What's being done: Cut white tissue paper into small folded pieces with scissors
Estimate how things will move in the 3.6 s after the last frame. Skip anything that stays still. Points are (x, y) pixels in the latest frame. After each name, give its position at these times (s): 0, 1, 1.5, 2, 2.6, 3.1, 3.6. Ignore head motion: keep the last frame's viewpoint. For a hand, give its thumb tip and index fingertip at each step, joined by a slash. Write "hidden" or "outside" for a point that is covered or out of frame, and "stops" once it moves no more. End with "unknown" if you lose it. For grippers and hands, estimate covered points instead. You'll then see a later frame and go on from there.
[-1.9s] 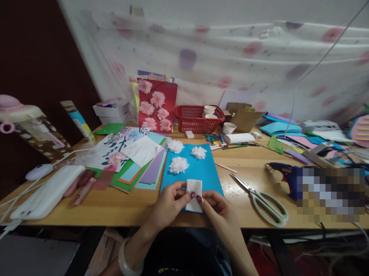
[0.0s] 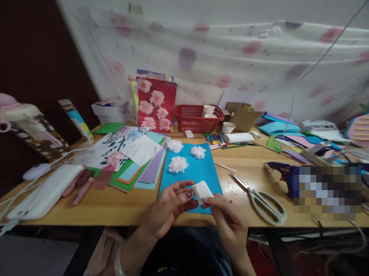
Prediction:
small folded white tissue: (202, 192) (190, 188) (171, 171) (172, 174) (177, 178) (178, 181) (185, 187)
scissors with pale green handles: (255, 195) (259, 192) (261, 190) (202, 216) (201, 210) (201, 205) (201, 210)
left hand: (193, 193)/(193, 184) (185, 192)/(183, 191) (169, 177)/(167, 169) (168, 178)/(167, 174) (174, 179)/(166, 177) (179, 183)/(163, 181) (184, 191)/(166, 184)

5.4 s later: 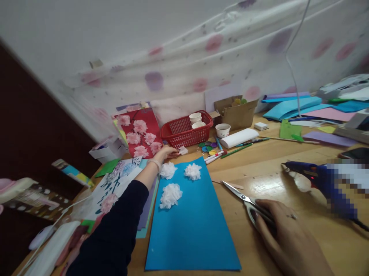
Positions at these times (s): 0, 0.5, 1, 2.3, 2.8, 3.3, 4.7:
large white tissue sheet: (134, 179) (134, 179) (134, 179) (134, 179) (136, 184) (117, 189) (184, 244)
scissors with pale green handles: (250, 204) (248, 208) (250, 208) (242, 211) (235, 213) (228, 222) (228, 222)

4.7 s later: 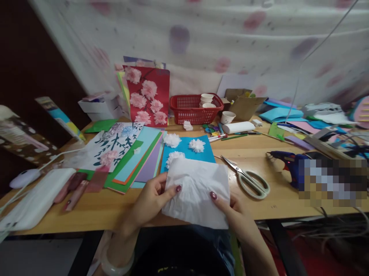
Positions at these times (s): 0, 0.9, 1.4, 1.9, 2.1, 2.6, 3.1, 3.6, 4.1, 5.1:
large white tissue sheet: (197, 192) (193, 188) (197, 215) (198, 212) (200, 193) (195, 193) (208, 204) (209, 189) stops
left hand: (183, 187)/(183, 181) (182, 180)/(181, 168) (184, 196)/(191, 190) (174, 186)/(179, 177) (168, 172)/(175, 166) (175, 177)/(174, 161) (205, 191)/(207, 162) (200, 181)/(189, 180) (199, 179)/(193, 182) (206, 187)/(197, 173)
right hand: (212, 190)/(204, 190) (222, 187)/(218, 194) (213, 204)/(205, 199) (221, 202)/(217, 207) (223, 198)/(214, 197) (218, 204)/(207, 199) (218, 195)/(221, 187) (219, 188)/(223, 189) (220, 191)/(224, 186) (219, 192)/(220, 187)

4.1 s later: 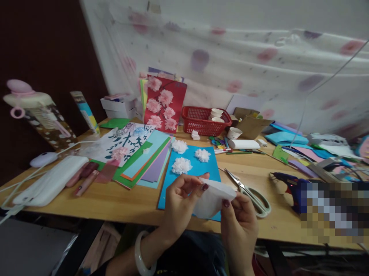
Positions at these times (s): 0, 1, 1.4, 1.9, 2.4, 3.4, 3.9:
large white tissue sheet: (212, 199) (214, 197) (212, 202) (213, 206) (212, 206) (213, 212) (216, 211)
left hand: (208, 184)/(201, 186) (213, 191)/(205, 178) (206, 189)/(204, 183) (211, 194)/(207, 190) (210, 194)/(206, 190) (201, 183)/(187, 178) (214, 198)/(209, 190)
right hand: (224, 200)/(228, 196) (223, 200)/(225, 195) (222, 200)/(222, 199) (222, 203)/(223, 202) (223, 206)/(224, 205) (237, 203)/(236, 205) (242, 200)/(241, 204)

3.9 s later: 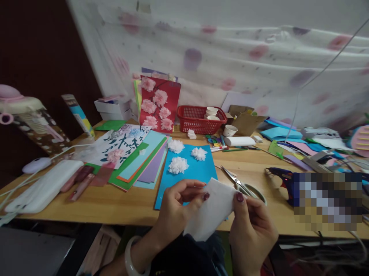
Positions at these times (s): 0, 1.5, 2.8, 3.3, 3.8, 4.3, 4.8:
large white tissue sheet: (210, 209) (202, 197) (200, 190) (201, 191) (201, 201) (180, 177) (160, 167)
left hand: (208, 195)/(204, 188) (199, 183)/(196, 187) (193, 197)/(177, 205) (194, 197)/(192, 193) (194, 204)/(199, 190) (176, 178)/(173, 166) (160, 171)/(157, 163)
right hand: (236, 196)/(235, 200) (211, 191)/(206, 199) (208, 193)/(205, 203) (212, 194)/(208, 205) (215, 189)/(210, 200) (242, 189)/(240, 186) (245, 193)/(245, 196)

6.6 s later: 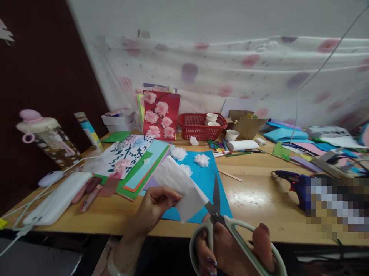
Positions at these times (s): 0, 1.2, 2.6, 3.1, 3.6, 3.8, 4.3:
large white tissue sheet: (180, 188) (178, 187) (183, 194) (188, 199) (188, 200) (187, 200) (193, 207)
left hand: (179, 199)/(176, 198) (181, 209)/(180, 203) (188, 216)/(190, 209) (192, 223)/(196, 220) (196, 223)/(199, 221) (195, 221)/(198, 221) (196, 233)/(200, 231)
right hand: (260, 222)/(207, 237) (231, 220)/(222, 255) (234, 227)/(215, 256) (232, 224)/(204, 240) (235, 225)/(204, 240) (232, 226)/(212, 256) (238, 228)/(204, 238)

